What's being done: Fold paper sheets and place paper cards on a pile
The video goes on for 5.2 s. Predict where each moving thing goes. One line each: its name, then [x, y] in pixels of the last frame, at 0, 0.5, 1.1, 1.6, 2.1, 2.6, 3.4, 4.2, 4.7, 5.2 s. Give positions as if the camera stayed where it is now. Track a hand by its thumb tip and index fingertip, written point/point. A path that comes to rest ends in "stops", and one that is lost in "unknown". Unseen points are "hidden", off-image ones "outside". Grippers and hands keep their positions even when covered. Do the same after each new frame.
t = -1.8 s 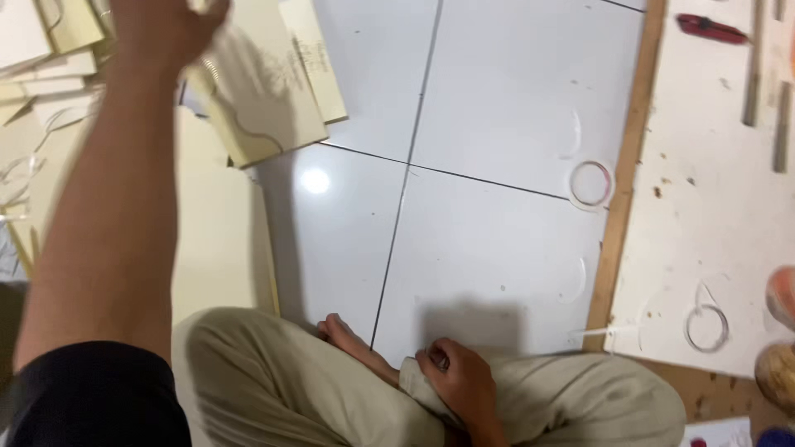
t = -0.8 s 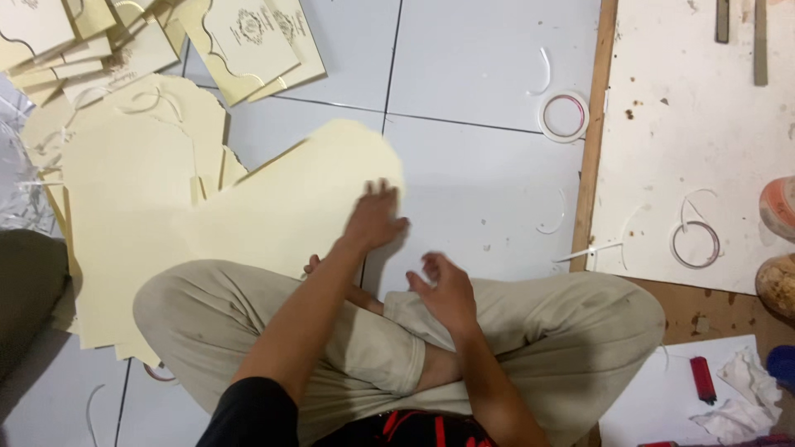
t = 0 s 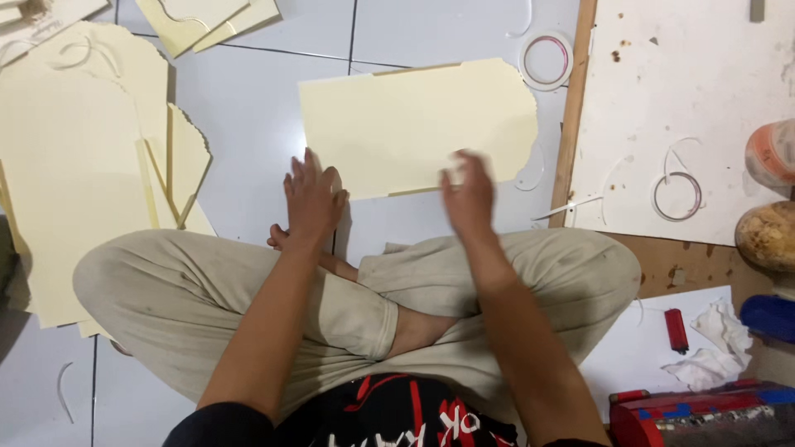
white tape backing strip: hidden [367, 200] [367, 200] [367, 200] [367, 200] [361, 200] [392, 353] stops
left hand: [343, 200]/[332, 178] [355, 201]/[335, 178] [353, 202]/[336, 180] [354, 201]/[337, 181] [354, 203]/[338, 183] [354, 200]/[339, 183] [371, 206]/[352, 182] [383, 215]/[363, 164] stops
right hand: [442, 185]/[453, 166] [392, 207]/[391, 201] [390, 205]/[391, 204] [393, 208]/[382, 201] [395, 204]/[389, 187] [376, 222]/[372, 219] [438, 201]/[436, 195] [343, 145]/[358, 119] [349, 137]/[365, 106] [363, 119]/[365, 101]

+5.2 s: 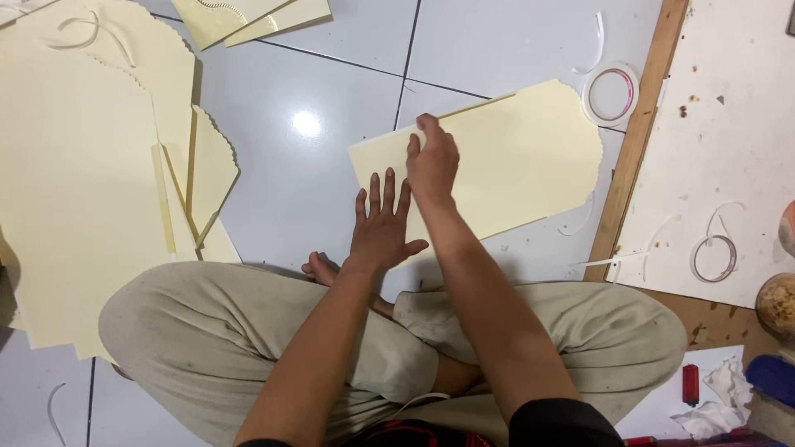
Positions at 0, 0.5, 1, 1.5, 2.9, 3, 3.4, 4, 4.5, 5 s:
cream paper sheet folded into an invitation card: [478, 168] [478, 168] [478, 168] [481, 178] [431, 194] [432, 181] [448, 146] [449, 140] [449, 140] [442, 154]
white tape backing strip: [380, 138] [387, 134] [179, 332] [698, 231] [679, 223] stops
right hand: [413, 141]/[419, 123] [424, 134]/[441, 116] [258, 368]/[253, 350] [642, 261]/[679, 245] [506, 187]/[507, 154] [520, 159]/[537, 135] [419, 270]/[433, 226] [416, 262]/[436, 213] [549, 235]/[526, 224] [580, 164]/[522, 145]

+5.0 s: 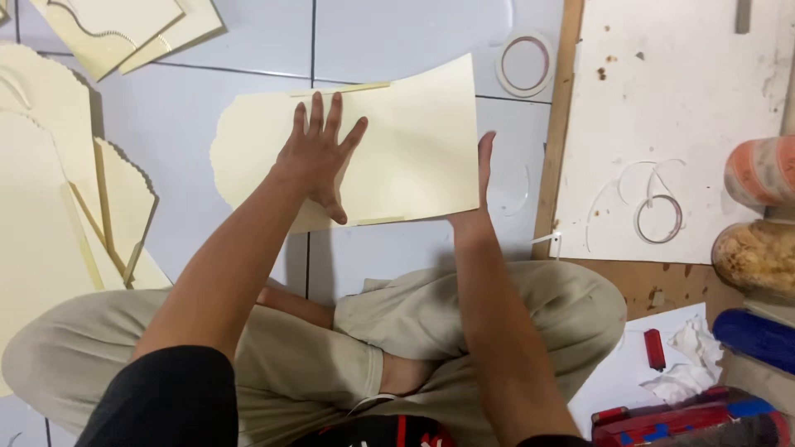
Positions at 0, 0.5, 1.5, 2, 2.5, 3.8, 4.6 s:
cream paper sheet folded into an invitation card: [354, 151] [309, 155] [311, 162] [308, 160] [314, 160] [307, 162] [304, 162]
left hand: [346, 234]/[367, 128] [339, 232]/[355, 136] [340, 233]/[353, 137] [338, 219]/[352, 138] [333, 231]/[313, 144] [357, 222]/[352, 180] [347, 121]/[337, 90]
right hand: [492, 142]/[437, 131] [405, 85]/[386, 71] [360, 146]/[382, 104] [355, 162]/[380, 121] [343, 131]/[374, 91] [334, 140]/[369, 88] [352, 129]/[370, 89]

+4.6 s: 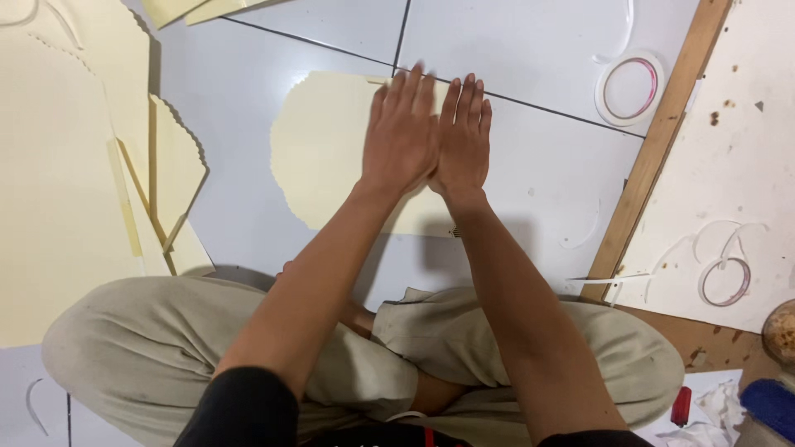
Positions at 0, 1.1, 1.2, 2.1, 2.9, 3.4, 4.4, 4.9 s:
cream paper sheet folded into an invitation card: [370, 155] [372, 148] [367, 152] [371, 159] [375, 158] [360, 151] [373, 157] [580, 84]
left hand: [432, 124]/[427, 85] [433, 201]/[422, 100] [420, 218]/[426, 104] [445, 232]/[445, 187] [410, 246]/[397, 203] [407, 242]/[394, 201] [406, 247]/[395, 203] [403, 241]/[380, 198]
right hand: [427, 127]/[457, 87] [461, 129]/[488, 89] [460, 128]/[486, 89] [389, 295]/[436, 227] [410, 192]/[445, 151] [337, 147]/[370, 94] [450, 119]/[458, 88] [534, 198]/[542, 194]

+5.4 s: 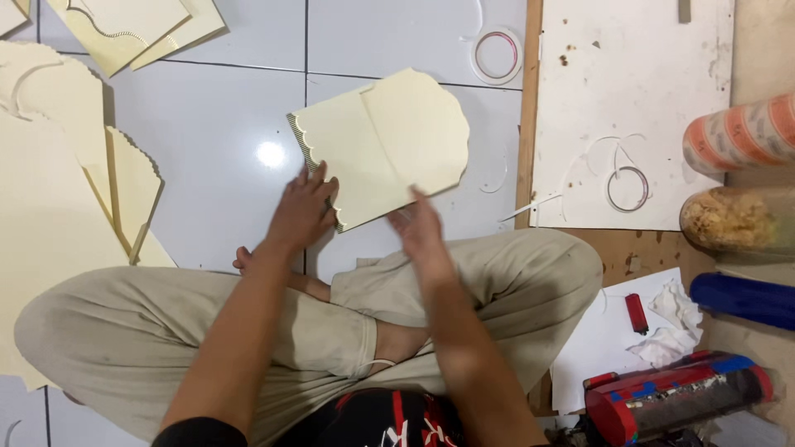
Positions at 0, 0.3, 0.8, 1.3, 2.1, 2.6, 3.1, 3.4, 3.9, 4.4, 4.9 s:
cream paper sheet folded into an invitation card: [379, 147] [363, 154] [346, 172] [345, 181] [344, 173] [341, 173] [343, 175] [342, 177] [344, 178] [261, 81] [121, 36]
left hand: [333, 216]/[337, 190] [335, 210]/[313, 175] [351, 221]/[353, 148] [347, 221]/[349, 155] [346, 234]/[333, 176] [343, 234]/[332, 174] [344, 234]/[331, 172] [343, 233]/[332, 172] [355, 260]/[356, 211] [191, 97]/[159, 74] [143, 165]/[37, 169]
right hand: [410, 191]/[405, 196] [472, 160]/[438, 165] [415, 162]/[391, 156] [349, 156]/[370, 126] [339, 190]/[370, 154] [345, 221]/[375, 190] [349, 199]/[374, 163] [355, 284]/[384, 248] [378, 229]/[385, 227] [419, 204]/[397, 214] [411, 208]/[395, 219]

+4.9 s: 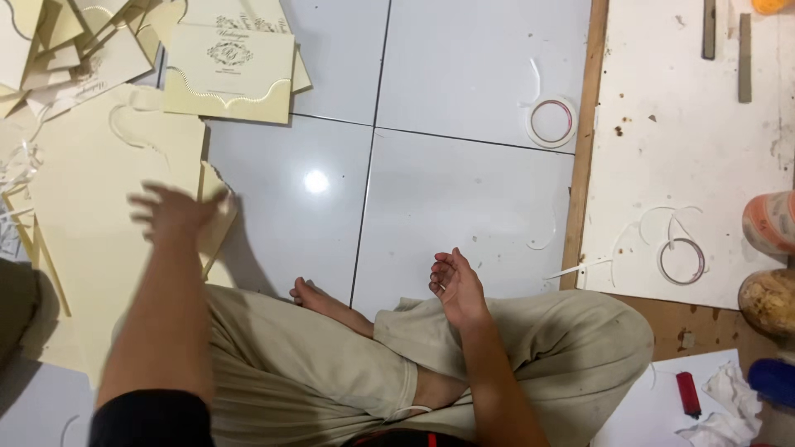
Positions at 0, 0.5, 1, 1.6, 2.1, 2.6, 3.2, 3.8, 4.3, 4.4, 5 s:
cream paper sheet with scalloped end: [106, 236] [117, 236] outside [426, 209] [438, 189] [416, 185] [397, 176] [390, 187] stops
left hand: [226, 192]/[141, 188] [198, 228]/[172, 217] outside [387, 247]/[394, 249] [390, 253]/[367, 205] [394, 239]/[399, 205] [373, 235]/[370, 192] stops
right hand: [457, 254]/[440, 263] [464, 253]/[443, 262] [455, 253]/[439, 262] [524, 226]/[519, 230] [432, 281]/[429, 277] [441, 270]/[439, 261] [412, 264]/[408, 259] [392, 253]/[385, 253] [399, 257]/[384, 252] [397, 257]/[386, 253] [387, 253]/[386, 253]

